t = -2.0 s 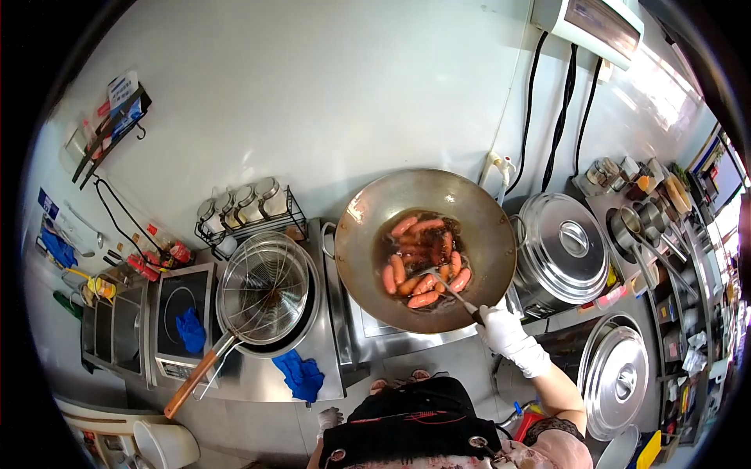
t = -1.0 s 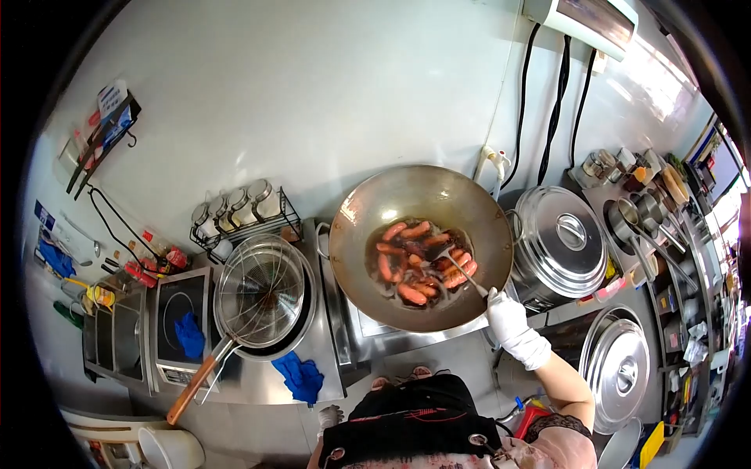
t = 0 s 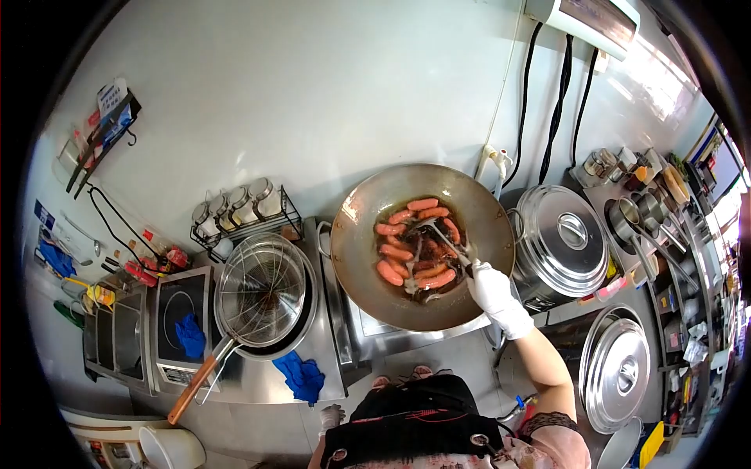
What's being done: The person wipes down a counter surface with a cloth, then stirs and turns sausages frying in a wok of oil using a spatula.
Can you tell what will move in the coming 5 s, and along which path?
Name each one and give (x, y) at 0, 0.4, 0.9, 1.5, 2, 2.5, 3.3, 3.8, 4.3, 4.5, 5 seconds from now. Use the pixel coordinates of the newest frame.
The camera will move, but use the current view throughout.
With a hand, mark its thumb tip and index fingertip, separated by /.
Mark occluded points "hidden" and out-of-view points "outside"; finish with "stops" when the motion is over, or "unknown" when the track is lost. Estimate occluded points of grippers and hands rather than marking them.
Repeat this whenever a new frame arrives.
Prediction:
long metal spatula: (449, 243) (497, 268) (492, 291) (443, 277) (451, 249) (462, 284) (451, 248) (463, 284) (429, 254) (442, 245) (481, 267)
batch of small pink sausages: (418, 244) (423, 252) (421, 249) (415, 239) (417, 235) (423, 257) (422, 240) (417, 263) (415, 240) (420, 240) (418, 258)
left hand: (338, 403)/(342, 405) (336, 397)/(341, 398) (339, 399)/(343, 400) (333, 404)/(340, 414) (313, 380)/(309, 379) (315, 378)/(299, 367) stops
right hand: (471, 279)/(477, 265) (524, 309)/(530, 289) (525, 332)/(530, 314) (465, 310)/(472, 298) (477, 274)/(480, 272) (492, 318)/(495, 312) (477, 274)/(479, 278) (493, 315)/(494, 314) (454, 281)/(457, 283) (465, 269)/(468, 273) (505, 306)/(512, 288)

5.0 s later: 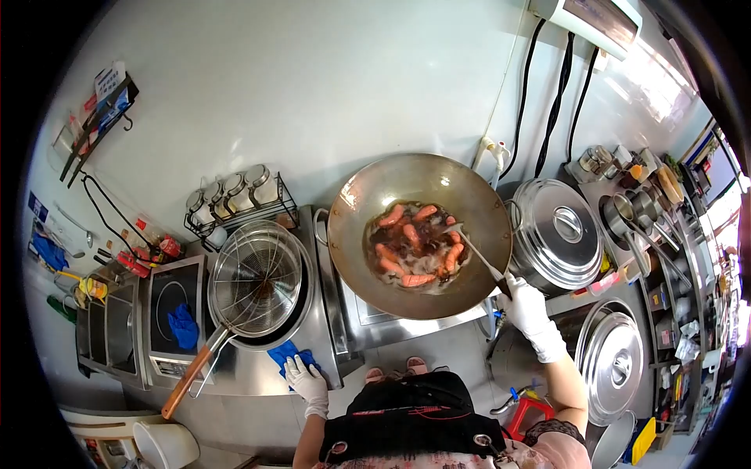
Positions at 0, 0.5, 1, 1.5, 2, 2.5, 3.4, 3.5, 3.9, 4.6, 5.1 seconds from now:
long metal spatula: (480, 256) (494, 287) (492, 293) (455, 286) (440, 239) (480, 264) (487, 292) (479, 293) (433, 264) (472, 260) (435, 264)
batch of small pink sausages: (418, 245) (421, 239) (421, 239) (420, 237) (414, 229) (421, 249) (422, 246) (422, 244) (411, 224) (425, 248) (418, 237)
right hand: (504, 295)/(510, 276) (525, 329)/(530, 310) (524, 333)/(529, 316) (482, 321)/(488, 309) (465, 268)/(468, 266) (500, 300)/(507, 285) (516, 331)/(521, 313) (507, 332)/(513, 314) (454, 296)/(461, 285) (501, 285)/(503, 285) (456, 294)/(464, 289)

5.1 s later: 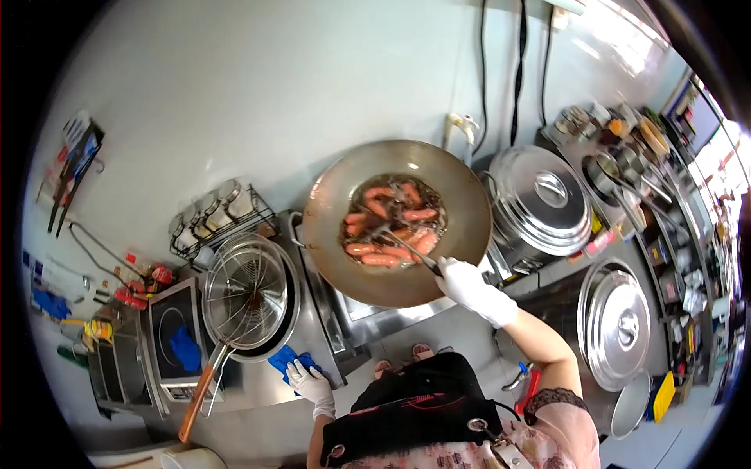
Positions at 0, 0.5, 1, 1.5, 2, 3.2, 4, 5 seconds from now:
long metal spatula: (412, 250) (434, 221) (448, 258) (409, 224) (445, 238) (442, 248) (403, 229) (465, 275)
right hand: (438, 277)/(445, 271) (460, 244)/(462, 243) (483, 284)/(483, 278) (437, 248)/(441, 248) (477, 259)/(480, 263) (474, 272)/(477, 273) (431, 259)/(438, 252) (507, 310)/(509, 296)

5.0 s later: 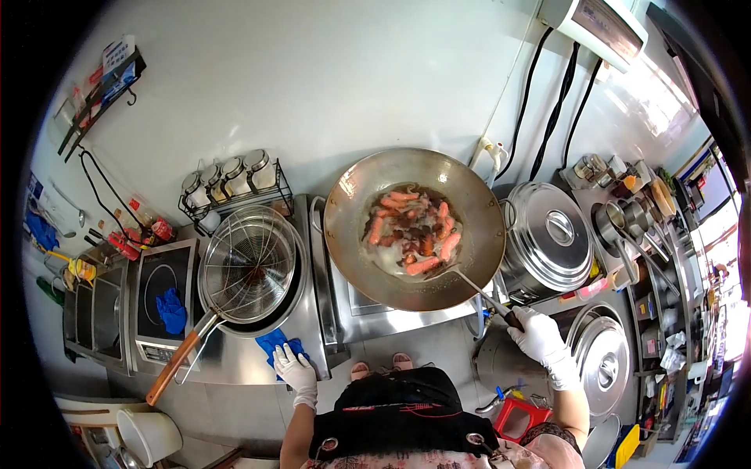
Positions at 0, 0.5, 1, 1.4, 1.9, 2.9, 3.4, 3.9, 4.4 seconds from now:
long metal spatula: (479, 290) (444, 271) (436, 235) (459, 246) (441, 269) (452, 264) (485, 277) (481, 287) (477, 287)
batch of small pink sausages: (414, 231) (411, 224) (406, 216) (415, 233) (407, 233) (417, 244) (411, 228) stops
right hand: (511, 329)/(516, 316) (466, 308)/(474, 295) (461, 260)/(463, 261) (489, 273)/(489, 273) (465, 303)/(471, 295) (472, 300)/(479, 288) (515, 321)/(520, 303) (509, 325)/(514, 312) (505, 327)/(512, 314)

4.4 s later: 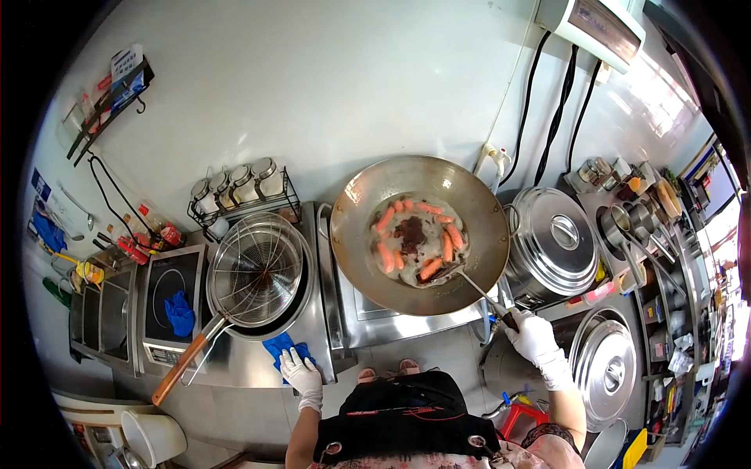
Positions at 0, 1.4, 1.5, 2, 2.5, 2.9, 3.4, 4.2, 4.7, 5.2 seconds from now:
long metal spatula: (480, 291) (436, 242) (441, 240) (462, 278) (421, 248) (459, 244) (438, 274) (456, 243) (491, 277) (475, 289)
batch of small pink sausages: (418, 238) (409, 219) (413, 217) (420, 243) (407, 223) (423, 238) (415, 240) (420, 245) (418, 233) (419, 242)
right hand: (508, 331)/(515, 318) (456, 273)/(463, 266) (466, 265)/(469, 268) (486, 311)/(493, 306) (441, 281)/(449, 274) (486, 271)/(486, 272) (461, 308)/(467, 302) (479, 268)/(481, 269) (516, 317)/(523, 299) (501, 329)/(509, 311)

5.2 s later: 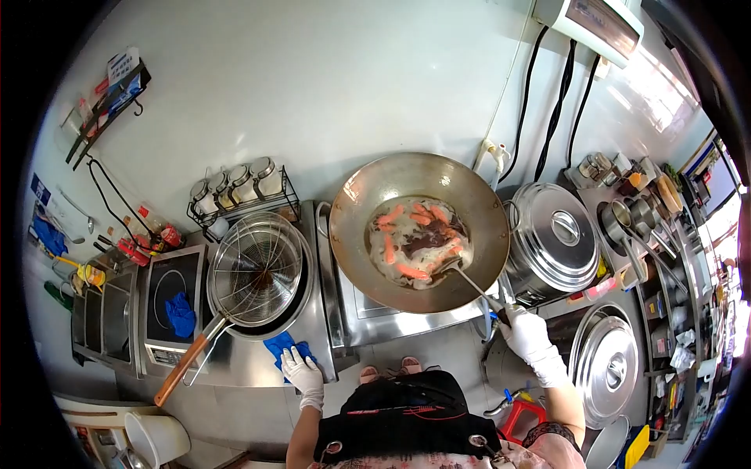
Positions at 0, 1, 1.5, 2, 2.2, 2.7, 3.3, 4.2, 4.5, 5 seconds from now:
long metal spatula: (475, 286) (458, 245) (444, 274) (437, 233) (454, 240) (457, 272) (427, 237) (490, 282) (481, 292) (430, 263)
right hand: (502, 326)/(509, 308) (485, 273)/(486, 269) (468, 311)/(475, 302) (462, 259)/(464, 262) (478, 264)/(480, 265) (479, 306)/(484, 293) (446, 268)/(454, 265) (521, 325)/(526, 306) (511, 333)/(517, 314) (451, 298)/(458, 287)

